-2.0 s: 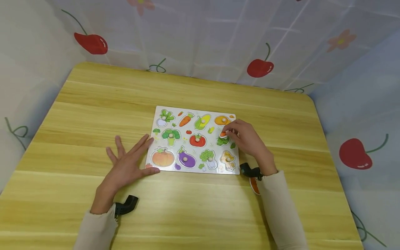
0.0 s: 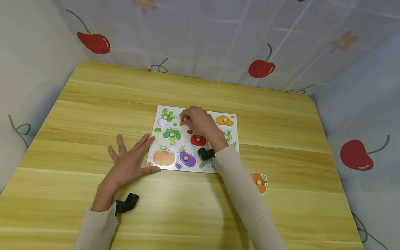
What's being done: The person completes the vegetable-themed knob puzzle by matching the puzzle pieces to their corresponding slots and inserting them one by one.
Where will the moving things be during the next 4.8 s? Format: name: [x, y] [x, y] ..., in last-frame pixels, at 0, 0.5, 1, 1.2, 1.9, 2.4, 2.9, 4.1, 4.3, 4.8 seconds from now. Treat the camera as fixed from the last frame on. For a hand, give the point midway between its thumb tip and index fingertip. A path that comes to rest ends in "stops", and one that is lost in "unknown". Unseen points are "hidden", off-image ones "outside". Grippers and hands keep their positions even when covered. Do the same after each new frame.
orange pumpkin puzzle piece: [259, 183] [259, 183] [259, 183] [259, 183] [259, 183] [259, 183] [258, 182] [217, 159] [201, 155] [167, 154]
right hand: [185, 121] [186, 121] [193, 118] [197, 122] [221, 142] [251, 176] [258, 184] [217, 162] [202, 158] [171, 158]

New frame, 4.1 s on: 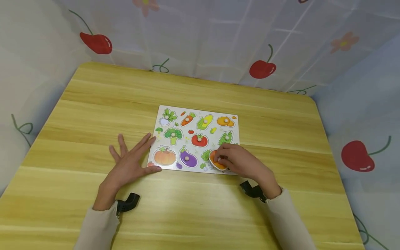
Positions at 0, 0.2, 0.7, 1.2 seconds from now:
orange pumpkin puzzle piece: [218, 160] [203, 155] [168, 154] [166, 156]
right hand: [218, 163] [203, 158] [172, 158] [166, 159]

